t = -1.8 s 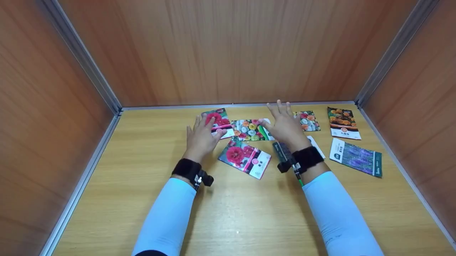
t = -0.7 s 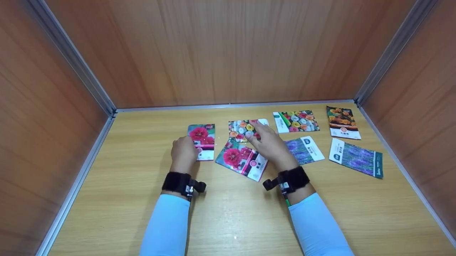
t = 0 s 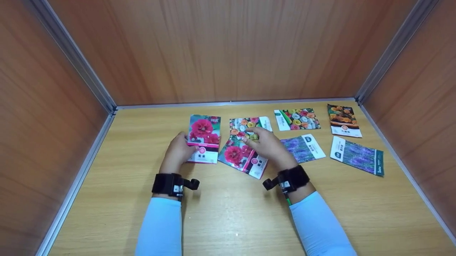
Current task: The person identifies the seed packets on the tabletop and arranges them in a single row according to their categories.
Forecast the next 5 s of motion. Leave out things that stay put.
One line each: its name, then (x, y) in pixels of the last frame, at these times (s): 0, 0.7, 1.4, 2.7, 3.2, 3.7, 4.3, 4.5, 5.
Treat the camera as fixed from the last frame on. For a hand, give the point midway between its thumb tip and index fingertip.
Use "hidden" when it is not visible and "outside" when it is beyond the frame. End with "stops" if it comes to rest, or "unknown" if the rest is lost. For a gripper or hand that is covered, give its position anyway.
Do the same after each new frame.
red flower seed packet: (204, 139) (226, 123) (234, 118) (235, 114) (235, 114) (209, 120) (179, 142) stops
left hand: (190, 143) (211, 129) (217, 129) (217, 129) (216, 128) (191, 128) (160, 153) (156, 153) (176, 153)
right hand: (241, 134) (239, 130) (247, 127) (248, 127) (247, 128) (246, 139) (249, 153) stops

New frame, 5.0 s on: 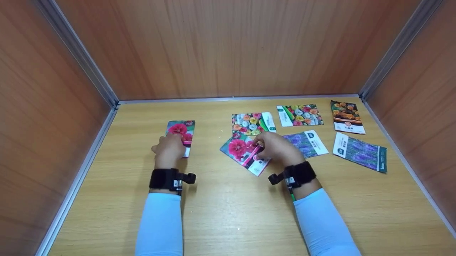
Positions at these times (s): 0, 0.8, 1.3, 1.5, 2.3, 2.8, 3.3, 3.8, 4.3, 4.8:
red flower seed packet: (179, 139) (152, 138) stops
red flower seed packet: (247, 154) (247, 154) (247, 154) (247, 154) (232, 156) (222, 153) (201, 143) (196, 140) (182, 137) (179, 136)
left hand: (178, 148) (154, 152) (151, 150) (152, 151) (218, 149) (218, 157) (197, 146) (199, 147) (182, 146) (177, 148)
right hand: (250, 152) (250, 152) (250, 152) (251, 152) (239, 162) (241, 155) (245, 156) stops

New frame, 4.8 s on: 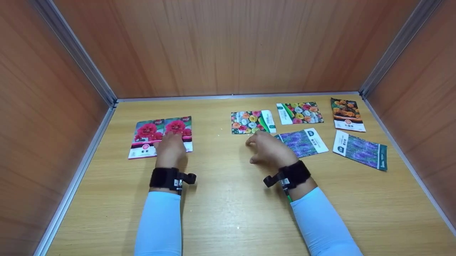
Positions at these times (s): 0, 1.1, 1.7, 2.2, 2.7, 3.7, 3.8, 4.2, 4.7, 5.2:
multicolored flower seed packet: (253, 122) (253, 122) (253, 122) (253, 122) (253, 122) (230, 138) (230, 138) (228, 138) (218, 134) (211, 132)
left hand: (176, 146) (170, 143) (170, 143) (177, 141) (192, 140) (224, 148) (223, 148) (221, 147) (214, 147) (204, 146)
right hand: (245, 154) (245, 154) (245, 154) (244, 152) (254, 138) (234, 161) (233, 158) (238, 155) (240, 152) (246, 154)

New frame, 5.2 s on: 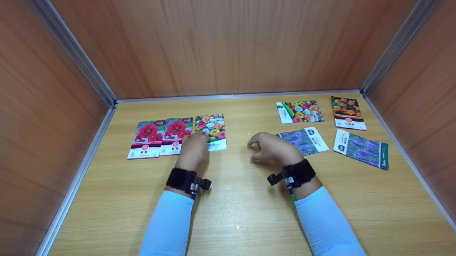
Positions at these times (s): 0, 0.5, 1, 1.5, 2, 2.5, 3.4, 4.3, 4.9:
multicolored flower seed packet: (300, 112) (300, 112) (300, 112) (300, 112) (300, 112) (300, 112) (290, 115) (256, 124) (243, 132)
left hand: (204, 145) (204, 148) (208, 148) (207, 146) (208, 146) (210, 145) (213, 148) stops
right hand: (246, 154) (246, 152) (246, 152) (245, 152) (246, 152) (255, 139) (268, 138) (252, 144) (244, 147)

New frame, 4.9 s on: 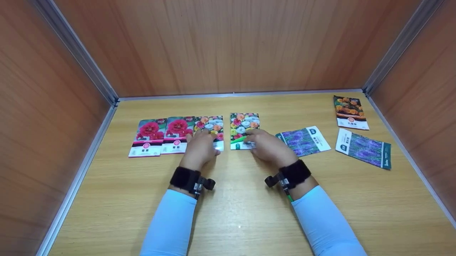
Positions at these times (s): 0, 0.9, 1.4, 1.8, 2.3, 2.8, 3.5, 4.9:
lavender seed packet: (303, 142) (303, 142) (303, 142) (303, 142) (303, 142) (303, 142) (301, 142) (270, 128)
left hand: (216, 146) (217, 147) (217, 147) (217, 147) (217, 147) (221, 145) (227, 147) (227, 149)
right hand: (245, 146) (242, 145) (240, 145) (240, 146) (239, 148) (256, 136) (283, 143) (272, 142)

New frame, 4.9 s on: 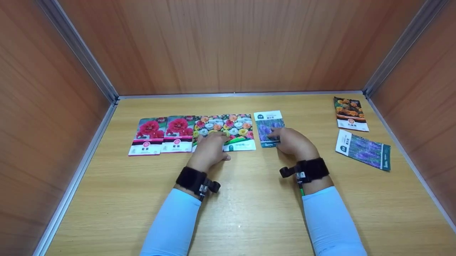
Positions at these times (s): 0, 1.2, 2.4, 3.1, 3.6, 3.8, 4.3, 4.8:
lavender seed packet: (363, 149) (363, 149) (352, 147) (323, 135) (317, 132) (311, 129) (304, 127) (297, 129)
right hand: (272, 142) (264, 141) (314, 141) (316, 138) (318, 144) (314, 140) (303, 137) (292, 136)

